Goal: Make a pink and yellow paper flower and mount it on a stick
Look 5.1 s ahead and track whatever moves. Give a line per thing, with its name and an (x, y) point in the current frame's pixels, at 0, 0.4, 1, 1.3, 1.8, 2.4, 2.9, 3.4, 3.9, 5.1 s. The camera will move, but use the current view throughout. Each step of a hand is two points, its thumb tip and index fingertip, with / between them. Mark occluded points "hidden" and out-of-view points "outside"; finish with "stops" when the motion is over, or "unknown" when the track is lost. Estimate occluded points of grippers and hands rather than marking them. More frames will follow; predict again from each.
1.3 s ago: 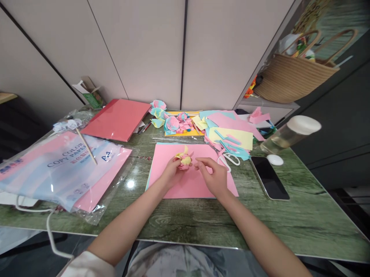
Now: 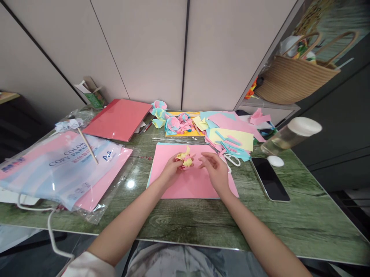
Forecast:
left hand: (188, 163)/(189, 157) (192, 169)/(194, 163) (189, 167)/(190, 158) (190, 168)/(191, 160) (191, 166)/(192, 157) (190, 164)/(190, 156) stops
right hand: (203, 160)/(200, 155) (199, 161)/(197, 163) stops

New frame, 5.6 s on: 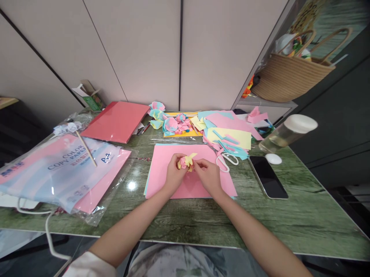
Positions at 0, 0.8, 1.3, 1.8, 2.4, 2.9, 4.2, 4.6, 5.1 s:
pink and yellow paper flower: (186, 162) (185, 159) (183, 160) (186, 167) (186, 174) (185, 170) (184, 164) (184, 165) (186, 167)
left hand: (188, 166)/(186, 158) (187, 162)/(187, 155) (189, 165)/(186, 154) (189, 169)/(192, 163) (189, 177)/(195, 169) (186, 173)/(193, 162) (190, 171)/(188, 158) (187, 170)/(187, 158) (189, 172)/(191, 161)
right hand: (195, 162)/(191, 165) (203, 159)/(199, 157) (193, 170)/(190, 157) (196, 163)/(197, 161) (191, 170)/(194, 165) (197, 174)/(191, 170) (198, 171)/(192, 165) (193, 168)/(190, 162) (195, 165)/(193, 155)

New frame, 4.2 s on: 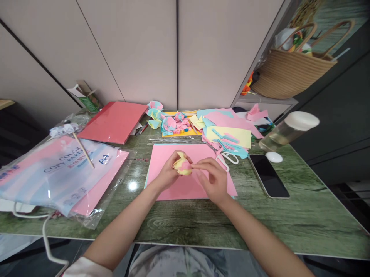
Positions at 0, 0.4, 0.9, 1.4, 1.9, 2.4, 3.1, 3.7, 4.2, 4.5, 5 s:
left hand: (188, 172)/(186, 159) (186, 170)/(186, 159) (188, 172)/(189, 161) (187, 173)/(190, 164) (189, 173)/(190, 166) (189, 173)/(190, 164) (188, 176)/(189, 164) (184, 167)/(187, 158) (182, 169)/(187, 158) (185, 169)/(189, 159) (184, 170)/(188, 161)
right hand: (196, 172)/(190, 166) (192, 168)/(188, 162) (194, 166)/(192, 156) (193, 167)/(193, 164) (195, 166)/(192, 163) (194, 168)/(190, 165) (195, 165)/(192, 164) stops

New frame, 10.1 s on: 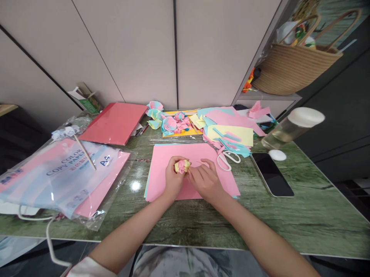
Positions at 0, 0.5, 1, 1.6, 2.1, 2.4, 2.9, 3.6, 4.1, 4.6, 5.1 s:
pink and yellow paper flower: (182, 166) (183, 163) (180, 166) (182, 172) (181, 164) (183, 168) (188, 174) stops
left hand: (188, 166)/(185, 161) (185, 168)/(184, 156) (184, 171)/(183, 158) (183, 166)/(188, 158) (178, 156)/(184, 156) (186, 162)/(188, 160) (187, 161)/(194, 169) (187, 161)/(190, 161) (186, 161)/(192, 165) (188, 162)/(194, 164) (187, 163)/(192, 167)
right hand: (191, 174)/(187, 176) (198, 164)/(190, 157) (191, 172)/(185, 161) (188, 169)/(185, 163) (186, 169)/(188, 157) (189, 169)/(185, 157) (191, 173)/(186, 161) (193, 168)/(185, 158) (190, 174)/(185, 153) (191, 174)/(184, 155) (192, 174)/(183, 158)

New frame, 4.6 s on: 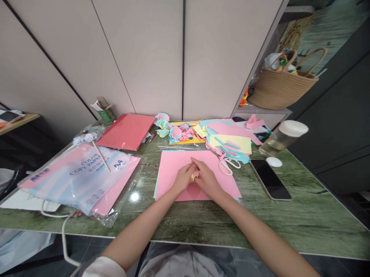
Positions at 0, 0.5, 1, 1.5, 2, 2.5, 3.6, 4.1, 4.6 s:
left hand: (195, 165)/(200, 167) (194, 165)/(198, 169) (194, 173)/(196, 178) (193, 175)/(195, 178) (194, 174)/(196, 177) (190, 163)/(195, 166) (186, 158)/(196, 160) (190, 165)/(193, 171) (194, 167)/(194, 155)
right hand: (197, 176)/(191, 159) (198, 175)/(190, 161) (196, 178)/(185, 166) (194, 177)/(184, 166) (193, 177)/(185, 166) (194, 174)/(189, 170) (196, 171)/(191, 166) (198, 172)/(191, 164) (197, 171)/(197, 160)

